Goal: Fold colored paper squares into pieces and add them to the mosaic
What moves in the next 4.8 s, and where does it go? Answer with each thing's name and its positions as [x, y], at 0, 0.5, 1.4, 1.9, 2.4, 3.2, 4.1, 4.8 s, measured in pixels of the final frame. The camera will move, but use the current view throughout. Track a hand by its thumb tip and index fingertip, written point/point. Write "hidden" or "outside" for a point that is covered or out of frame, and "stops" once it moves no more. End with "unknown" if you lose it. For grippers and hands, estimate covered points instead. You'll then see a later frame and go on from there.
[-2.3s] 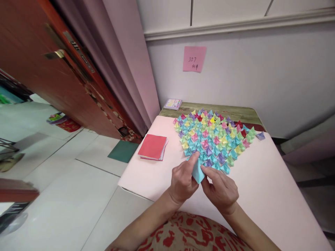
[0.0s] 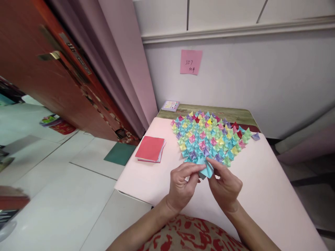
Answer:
light blue origami piece: [205, 168] [201, 164] [195, 174] [192, 174] [193, 175] [192, 169] [198, 169] [200, 168]
left hand: [198, 172]/[207, 168] [199, 170]/[196, 164] [197, 175]/[199, 164] [200, 172]/[197, 168] [201, 172]/[198, 170] [189, 167]/[191, 164] [200, 171]/[198, 166] [200, 175]/[199, 166]
right hand: [212, 168]/[206, 161] [210, 172]/[207, 158] [206, 182]/[206, 168] [203, 170]/[201, 168] [202, 169]/[201, 171] [202, 175]/[206, 166] [205, 172]/[203, 169] [206, 171]/[204, 166]

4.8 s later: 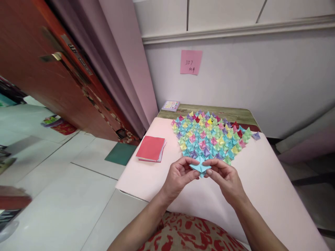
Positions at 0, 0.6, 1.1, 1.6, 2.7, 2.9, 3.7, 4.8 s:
left hand: [201, 173]/[199, 165] [201, 167]/[198, 162] [199, 167]/[198, 168] [200, 167]/[198, 165] [196, 164]/[194, 165] [201, 167]/[197, 166] [200, 165]/[197, 169] [203, 168]/[198, 170]
right hand: [206, 170]/[204, 165] [205, 167]/[208, 162] [206, 167]/[204, 166] [207, 167]/[208, 166] [206, 163]/[206, 166] [206, 164]/[206, 166] [203, 170]/[203, 167] [203, 166]/[202, 161]

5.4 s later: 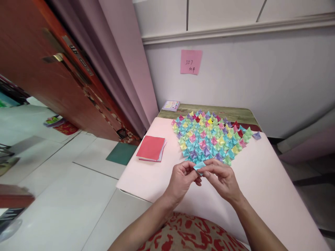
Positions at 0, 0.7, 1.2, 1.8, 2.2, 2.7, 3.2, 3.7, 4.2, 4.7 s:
light blue origami piece: [199, 167] [200, 167] [200, 167] [201, 165] [199, 165] [198, 167] [197, 166] [195, 168] [187, 176] [189, 171]
left hand: [203, 170]/[201, 172] [202, 169]/[202, 172] [200, 166]/[199, 163] [201, 166]/[200, 167] [201, 168]/[197, 161] [197, 163]/[197, 163] [197, 168]/[198, 162] [191, 169]/[192, 162] [186, 176]/[188, 171] [187, 172]/[190, 167]
right hand: [204, 172]/[199, 173] [204, 169]/[205, 173] [204, 169]/[203, 168] [204, 168]/[204, 169] [202, 168]/[204, 163] [200, 171]/[199, 162] [201, 167]/[201, 167] [204, 165]/[200, 165] [194, 179]/[190, 174] [196, 167]/[193, 167]

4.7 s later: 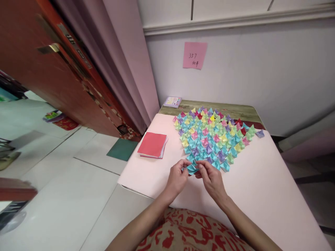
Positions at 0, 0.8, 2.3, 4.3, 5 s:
light blue origami piece: [192, 168] [192, 167] [175, 105] hidden hidden
red paper square: [152, 144] [152, 144] [152, 144] [152, 144] [146, 138]
left hand: [190, 169]/[193, 164] [189, 167]/[193, 163] [174, 101]/[172, 100] [159, 148]/[153, 140] [145, 142]/[148, 141]

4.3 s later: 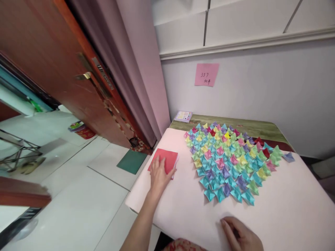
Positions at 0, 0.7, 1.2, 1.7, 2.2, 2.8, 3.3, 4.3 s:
red paper square: [164, 161] [159, 155] [218, 195] [220, 192] [225, 200] [218, 188] [213, 184] [212, 183]
left hand: [172, 167]/[165, 157] [158, 161]/[161, 159] [205, 215]/[224, 215] [203, 185]/[206, 180] [211, 190]/[216, 190] [217, 190]/[214, 187] [216, 188]/[215, 184] [215, 191]/[215, 187]

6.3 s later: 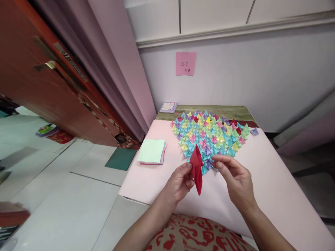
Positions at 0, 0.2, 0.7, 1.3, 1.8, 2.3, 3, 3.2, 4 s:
red paper square: [197, 168] [198, 170] [201, 171] [198, 168] [201, 168] [193, 161] [199, 166] stops
left hand: [192, 164]/[193, 167] [194, 165]/[196, 167] [196, 167]/[194, 168] [194, 164]/[196, 167] [197, 169]/[201, 172] [190, 167]/[197, 171] [202, 169]/[202, 165] [204, 169]/[204, 165] [193, 163]/[200, 162]
right hand: [217, 163]/[214, 158] [213, 168]/[211, 164] [204, 170]/[204, 165] [200, 185]/[196, 169] [199, 177]/[200, 176] [203, 169]/[206, 154] [205, 169]/[207, 153] [206, 168]/[206, 156] [203, 179]/[199, 177]

